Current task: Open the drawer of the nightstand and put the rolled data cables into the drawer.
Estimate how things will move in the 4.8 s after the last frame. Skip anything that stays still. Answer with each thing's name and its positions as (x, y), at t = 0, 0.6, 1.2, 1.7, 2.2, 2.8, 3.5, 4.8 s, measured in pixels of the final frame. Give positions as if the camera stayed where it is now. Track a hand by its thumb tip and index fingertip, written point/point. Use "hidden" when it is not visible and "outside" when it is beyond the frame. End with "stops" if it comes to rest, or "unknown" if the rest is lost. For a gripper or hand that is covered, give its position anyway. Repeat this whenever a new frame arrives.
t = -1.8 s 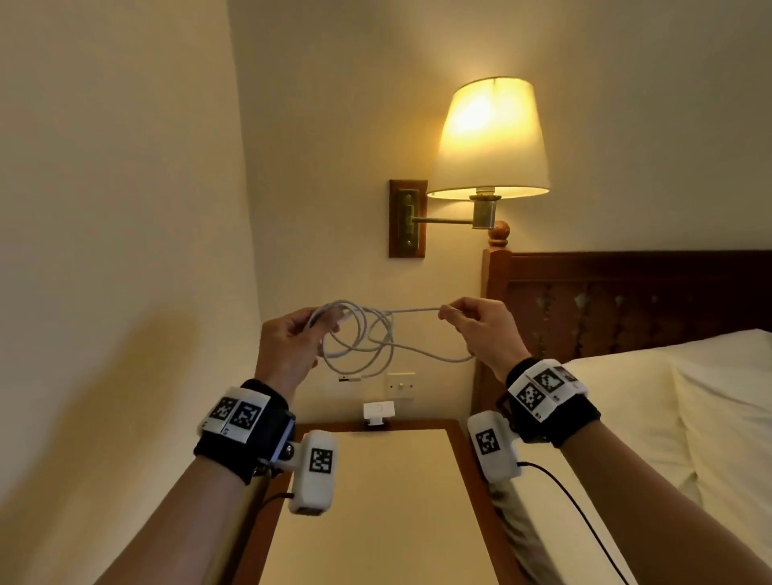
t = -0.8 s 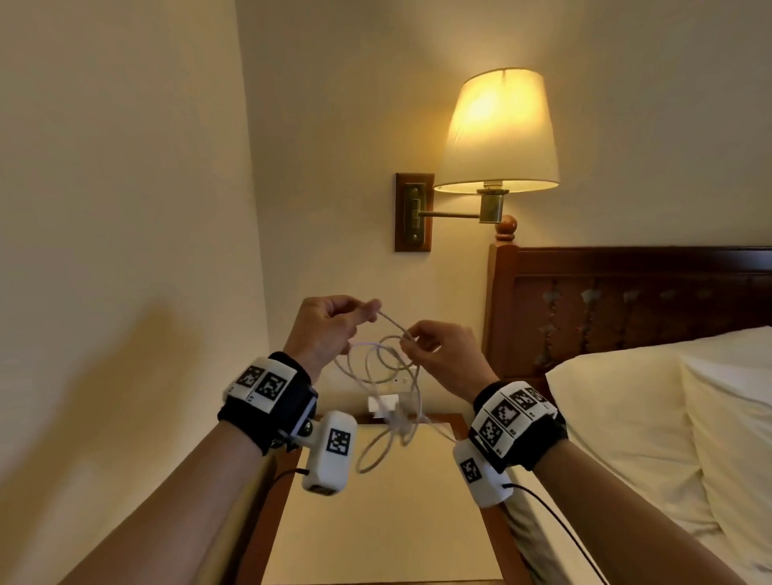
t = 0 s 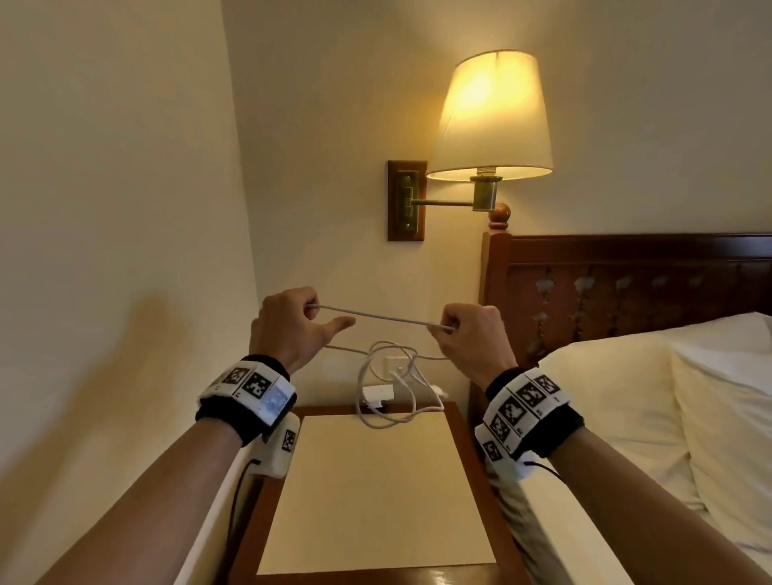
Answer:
white data cable: (392, 372) (398, 367) (371, 385) (439, 474) (418, 399) (451, 454) (406, 428) (420, 377)
left hand: (355, 314)/(308, 323) (331, 311)/(299, 321) (276, 369)/(297, 335) (394, 345)/(388, 290) (280, 262)/(288, 278) (398, 367)/(404, 370) (313, 312)/(325, 321) (409, 346)/(392, 376)
right hand: (426, 322)/(444, 339) (452, 325)/(472, 357) (478, 323)/(504, 345) (411, 328)/(417, 340) (437, 383)/(453, 412) (402, 360)/(417, 387) (440, 377)/(420, 383) (428, 351)/(409, 359)

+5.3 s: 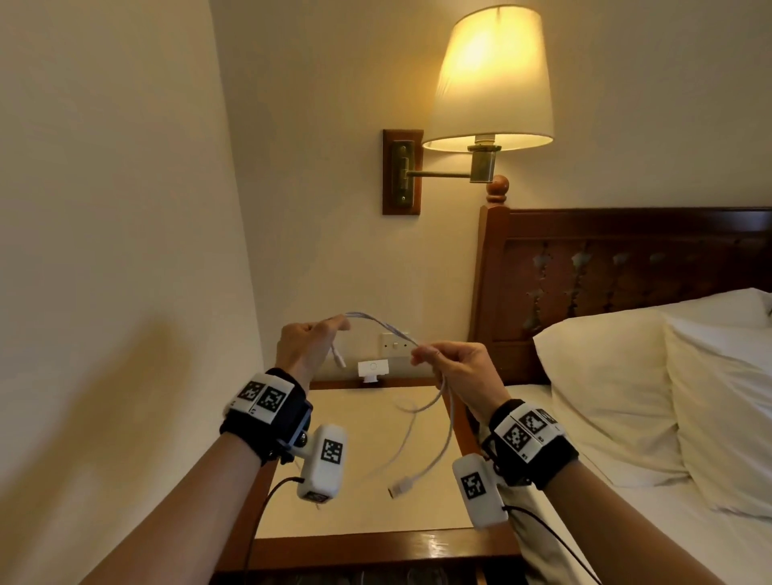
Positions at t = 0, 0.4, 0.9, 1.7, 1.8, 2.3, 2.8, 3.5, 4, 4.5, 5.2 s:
white data cable: (413, 356) (378, 359) (371, 383) (384, 420) (381, 422) (397, 384) (422, 405) (412, 434) (406, 343) (421, 350) (438, 341)
left hand: (350, 319)/(330, 338) (299, 301)/(304, 324) (312, 271)/(315, 297) (337, 284)/(340, 298) (302, 263)/(305, 281) (347, 333)/(323, 315) (383, 358)/(394, 379) (397, 366)/(407, 343) (378, 406)/(370, 434) (414, 307)/(397, 331) (446, 417)/(410, 451)
right hand: (422, 346)/(414, 357) (491, 327)/(479, 341) (402, 364)/(406, 398) (373, 362)/(378, 382) (386, 382)/(399, 408) (419, 329)/(403, 342) (424, 343)/(411, 354) (403, 337)/(404, 361) (474, 292)/(454, 297) (439, 323)/(429, 342) (447, 282)/(435, 301)

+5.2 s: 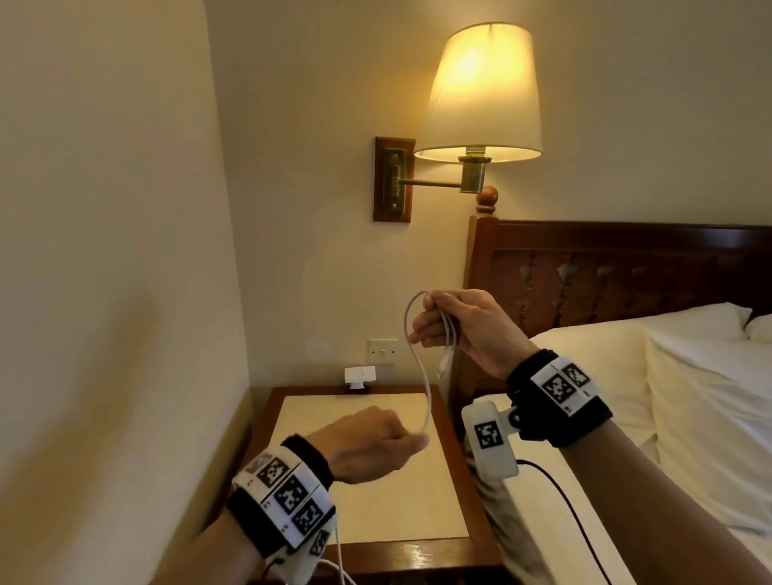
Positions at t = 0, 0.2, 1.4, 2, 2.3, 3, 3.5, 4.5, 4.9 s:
white data cable: (425, 350) (421, 356) (387, 349) (392, 344) (367, 334) (402, 327) (418, 349) (438, 312) (423, 348)
left hand: (432, 427)/(395, 461) (415, 345)/(395, 379) (369, 316)/(379, 353) (369, 310)/(363, 344) (342, 300)/(339, 330) (359, 331)/(367, 355) (424, 359)/(405, 380) (418, 396)/(410, 426) (414, 319)/(391, 332)
right hand: (436, 291)/(423, 310) (411, 322)/(401, 348) (411, 336)/(409, 336) (403, 339)/(409, 324) (394, 360)/(388, 326) (432, 299)/(419, 309) (411, 323)/(402, 350) (452, 278)/(437, 294) (419, 320)/(410, 347)

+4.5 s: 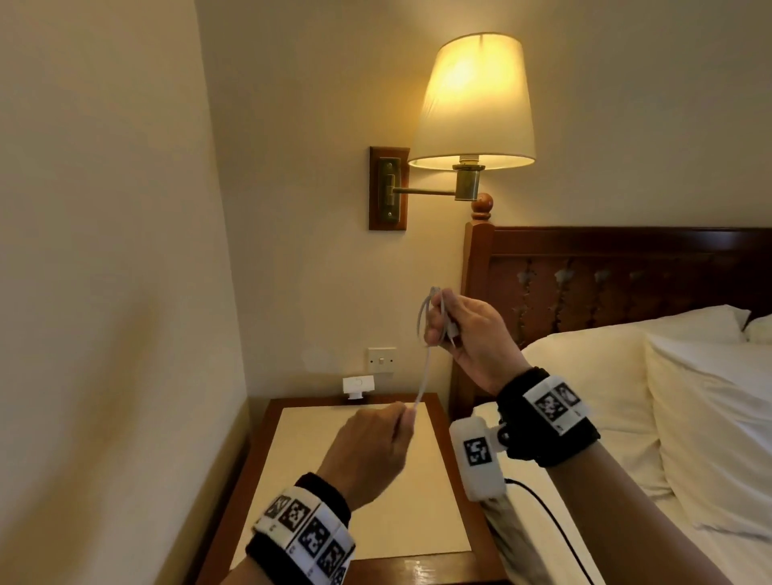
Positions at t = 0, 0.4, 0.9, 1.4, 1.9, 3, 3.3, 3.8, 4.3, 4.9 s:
white data cable: (433, 323) (419, 360) (418, 330) (406, 360) (402, 386) (398, 378) (416, 353) (386, 348) (385, 351) (406, 323)
left hand: (415, 409)/(407, 440) (409, 332)/(386, 345) (363, 357)/(359, 387) (414, 376)/(395, 387) (391, 348)/(405, 367) (400, 362)/(386, 361) (350, 353)/(350, 357) (356, 345)/(364, 343) (379, 338)/(395, 350) (362, 370)/(369, 391)
right hand: (447, 289)/(432, 305) (414, 332)/(405, 359) (452, 295)/(441, 308) (404, 336)/(401, 369) (412, 340)/(415, 367) (397, 340)/(391, 376) (421, 316)/(432, 337) (400, 323)/(409, 335) (400, 298)/(403, 339) (430, 267)/(437, 309)

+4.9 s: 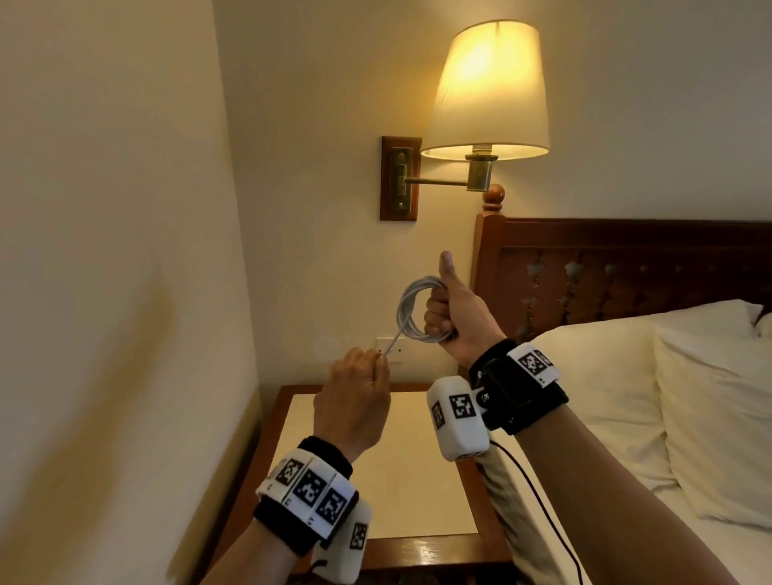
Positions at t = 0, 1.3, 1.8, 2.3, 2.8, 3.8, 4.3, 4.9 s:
white data cable: (421, 310) (395, 322) (396, 324) (400, 332) (401, 362) outside outside outside
left hand: (377, 355)/(384, 375) (391, 323)/(395, 339) (387, 318)/(361, 344) (387, 342)/(378, 367) (375, 345)/(380, 344) outside outside outside
right hand: (445, 255)/(451, 296) (424, 273)/(396, 317) (418, 290)/(412, 322) (427, 298)/(421, 328) (420, 320)/(416, 353) outside outside outside

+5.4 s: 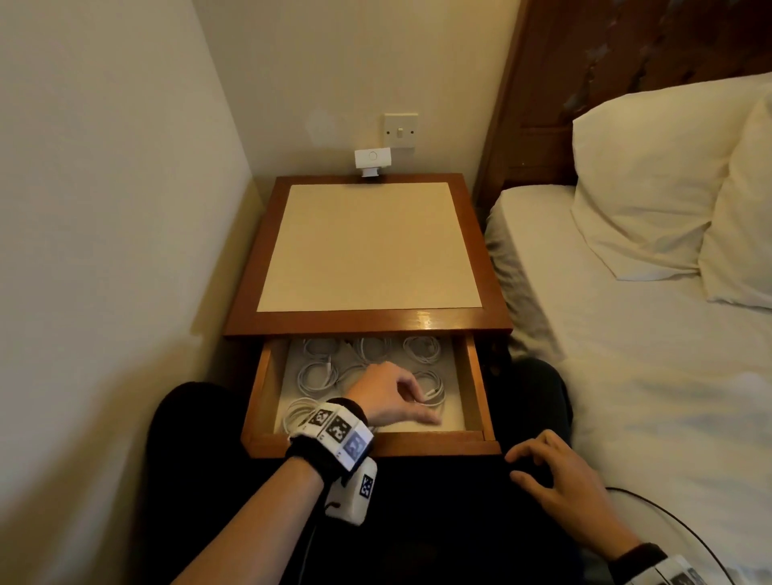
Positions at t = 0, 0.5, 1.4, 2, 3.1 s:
wooden nightstand drawer: (372, 398) (370, 396) (368, 371) (369, 371) (370, 342)
left hand: (441, 418)/(424, 406) (416, 456)/(416, 427) (384, 382)/(373, 399) (369, 417)/(370, 425) (368, 351)/(357, 356)

